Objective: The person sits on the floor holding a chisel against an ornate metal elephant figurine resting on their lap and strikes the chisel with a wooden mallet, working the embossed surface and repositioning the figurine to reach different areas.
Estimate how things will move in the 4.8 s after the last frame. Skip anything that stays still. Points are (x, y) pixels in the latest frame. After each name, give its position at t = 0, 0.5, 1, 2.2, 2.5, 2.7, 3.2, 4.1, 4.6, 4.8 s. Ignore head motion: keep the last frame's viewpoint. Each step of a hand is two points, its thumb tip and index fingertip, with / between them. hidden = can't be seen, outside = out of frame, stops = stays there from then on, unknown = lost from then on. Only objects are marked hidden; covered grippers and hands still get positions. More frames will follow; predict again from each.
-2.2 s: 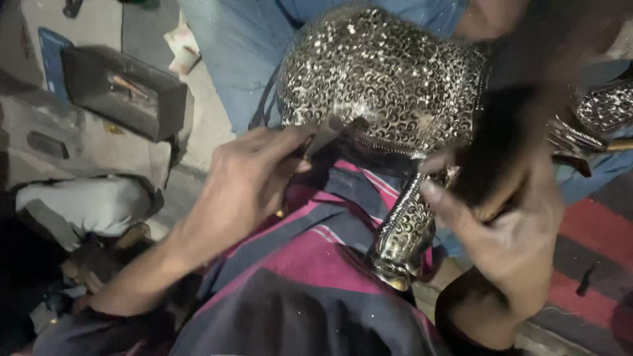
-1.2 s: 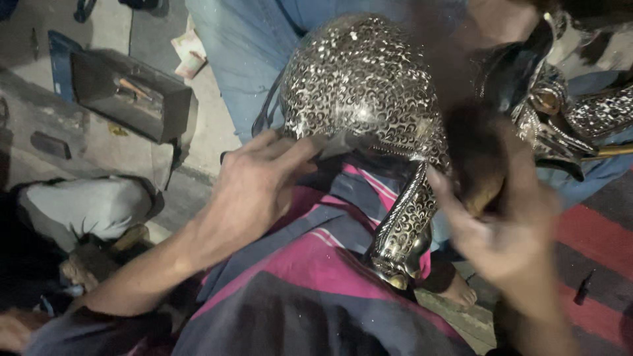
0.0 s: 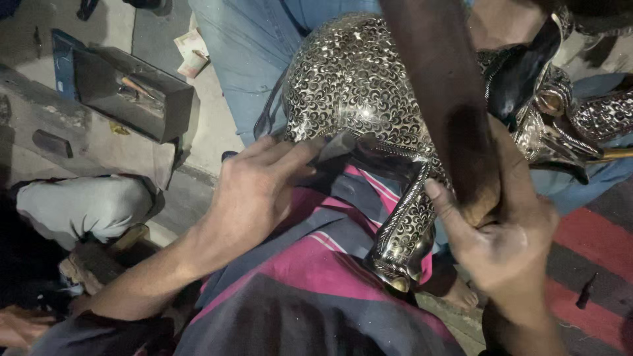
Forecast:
metal chisel: (333, 148) (336, 160) (331, 156) (321, 162) (320, 166) (318, 165) (314, 165) (290, 161) stops
wooden mallet: (445, 99) (444, 110) (440, 113) (403, 134) (468, 102) (455, 110) (435, 119) (467, 84) (467, 86) (432, 94)
left hand: (291, 178)/(315, 145) (288, 187)/(315, 153) (290, 188)/(313, 153) (293, 188)/(304, 156) (288, 195)/(298, 162) (286, 195)/(295, 167) (281, 195)/(290, 169) (269, 194)/(277, 155) stops
right hand: (438, 182)/(494, 122) (448, 215)/(443, 174) (442, 211)/(436, 179) (424, 211)/(466, 162) (420, 211)/(449, 171) (422, 217)/(440, 205) (438, 204)/(499, 156) (411, 199)/(453, 179) (406, 206)/(430, 178) (419, 190)/(456, 147)

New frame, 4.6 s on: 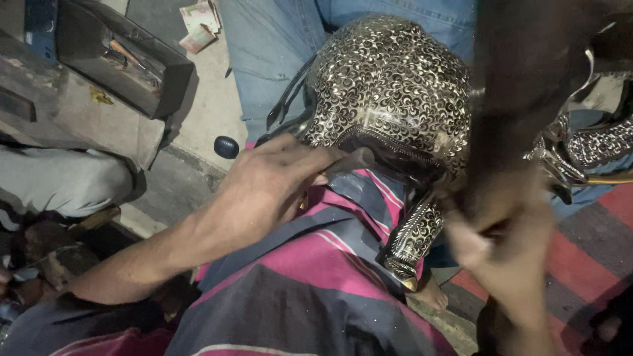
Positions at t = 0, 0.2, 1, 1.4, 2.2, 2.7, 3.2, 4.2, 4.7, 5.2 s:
metal chisel: (350, 163) (348, 163) (346, 153) (345, 149) (339, 139) (336, 133) (330, 128) (314, 122) (311, 119) (305, 114)
wooden mallet: (519, 114) (485, 115) (411, 137) (459, 101) (509, 82) (495, 79) (460, 94) (367, 98) (368, 87) (358, 64)
left hand: (315, 192)/(339, 157) (314, 191)/(333, 157) (319, 181)/(329, 159) (318, 178)/(326, 155) (311, 167)/(322, 144) (308, 166)/(317, 144) (303, 157)/(314, 133) (287, 139)/(301, 122) (286, 136)/(303, 119) (280, 136)/(297, 117)
right hand: (445, 213)/(468, 190) (460, 200)/(500, 166) (443, 206)/(463, 164) (451, 194)/(479, 159) (447, 204)/(470, 189) (436, 197)/(466, 186) (430, 196)/(454, 161) (415, 187)/(429, 99) (441, 177)/(437, 101) (426, 138)/(446, 54)

